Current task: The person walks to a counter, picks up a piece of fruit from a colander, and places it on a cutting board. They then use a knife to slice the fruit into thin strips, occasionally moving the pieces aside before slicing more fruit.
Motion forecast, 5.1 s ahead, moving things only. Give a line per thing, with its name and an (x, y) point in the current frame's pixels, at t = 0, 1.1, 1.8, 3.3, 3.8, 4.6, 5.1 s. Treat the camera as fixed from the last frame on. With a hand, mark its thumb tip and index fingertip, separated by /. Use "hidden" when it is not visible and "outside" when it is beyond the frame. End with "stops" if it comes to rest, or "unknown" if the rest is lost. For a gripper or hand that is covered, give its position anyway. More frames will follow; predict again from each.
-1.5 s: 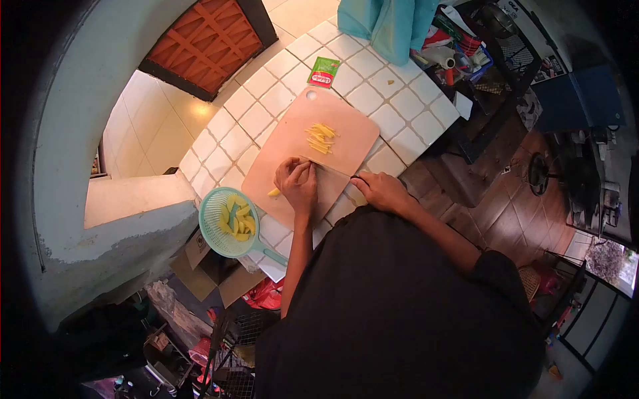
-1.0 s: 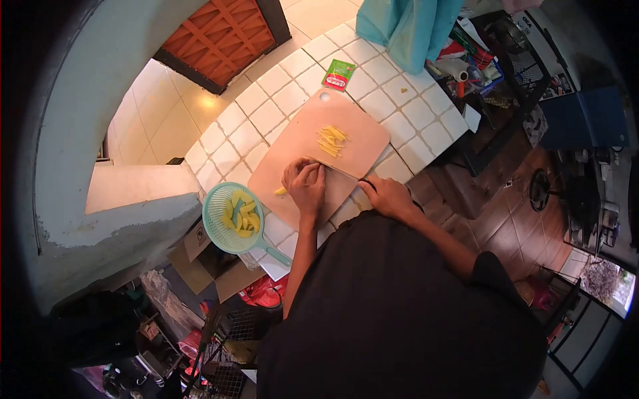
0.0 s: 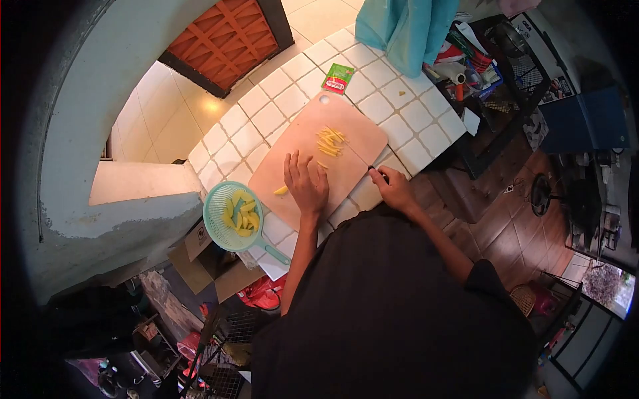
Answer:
black-handled kitchen knife: (363, 162) (342, 178) (349, 173) (341, 168) (352, 162) (343, 171) (342, 172)
small yellow fruit piece: (323, 165) (320, 167) hidden hidden hidden (302, 178) (315, 167)
left hand: (319, 168)/(309, 155) (320, 169)/(317, 167) (320, 168)/(317, 165) (297, 176)/(294, 170) (303, 175)/(293, 161) (305, 182)/(303, 180) (320, 170)/(315, 167)
right hand: (370, 172)/(375, 178) (357, 186)/(365, 191) (361, 181)/(368, 194) (360, 182)/(368, 171) (365, 175)/(373, 169) (358, 181)/(363, 190) (358, 184)/(361, 194)

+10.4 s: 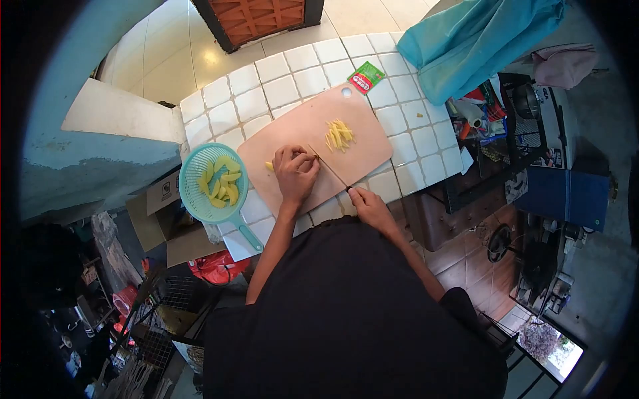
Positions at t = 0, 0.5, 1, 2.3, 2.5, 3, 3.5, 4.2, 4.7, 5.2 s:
black-handled kitchen knife: (337, 177) (337, 177) (346, 171) (361, 156) (370, 149) (364, 149) stops
yellow fruit wedge: (270, 166) (270, 166) (270, 166) (270, 166) (270, 166) (307, 166) (328, 153) (335, 156) (336, 156) (342, 159)
pile of thin yellow fruit strips: (339, 136) (339, 136) (339, 136) (348, 128) (359, 123) stops
left hand: (315, 161)/(312, 159) (314, 161)/(312, 158) (315, 160)/(312, 156) (338, 160)/(326, 137) (353, 158)/(344, 134) (303, 169)/(288, 162) (317, 158)/(312, 155) (325, 156)/(320, 154) (332, 161)/(325, 161) (333, 166)/(331, 154)
right hand: (350, 190)/(354, 200) (347, 190)/(352, 197) (357, 188)/(362, 191) (376, 170)/(376, 179) (383, 162)/(384, 170) (378, 164)/(377, 169) (382, 164)/(380, 172) (380, 164)/(380, 172) stops

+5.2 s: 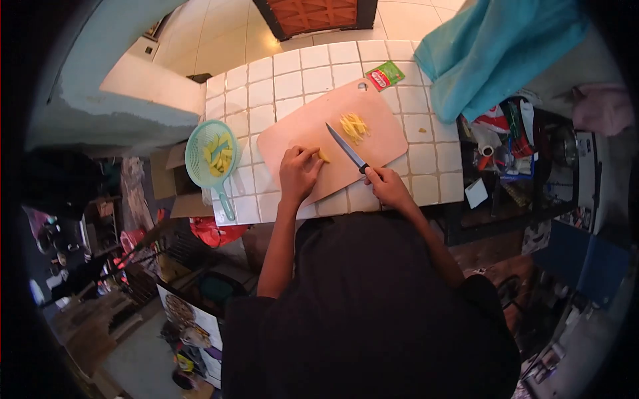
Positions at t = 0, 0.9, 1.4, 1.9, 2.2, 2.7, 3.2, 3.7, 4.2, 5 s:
black-handled kitchen knife: (350, 154) (348, 173) (348, 173) (352, 174) (352, 169) (354, 171) (375, 170) (363, 165) (355, 165) (357, 170)
left hand: (317, 161)/(318, 150) (324, 161)/(319, 153) (324, 162)/(318, 154) (325, 161)/(318, 154) (325, 160)/(317, 150) (331, 162)/(327, 147) (325, 157)/(320, 144) (329, 159)/(325, 140) (332, 161)/(329, 144) (330, 159)/(330, 144)
right hand: (367, 170)/(368, 185) (360, 188)/(365, 192) (358, 187)/(365, 191) (363, 187)/(370, 192) (366, 187)/(374, 188) (365, 188)/(375, 184) (384, 186)/(384, 195) (378, 183)/(377, 196) (366, 178)/(368, 184) (367, 185)/(371, 190)

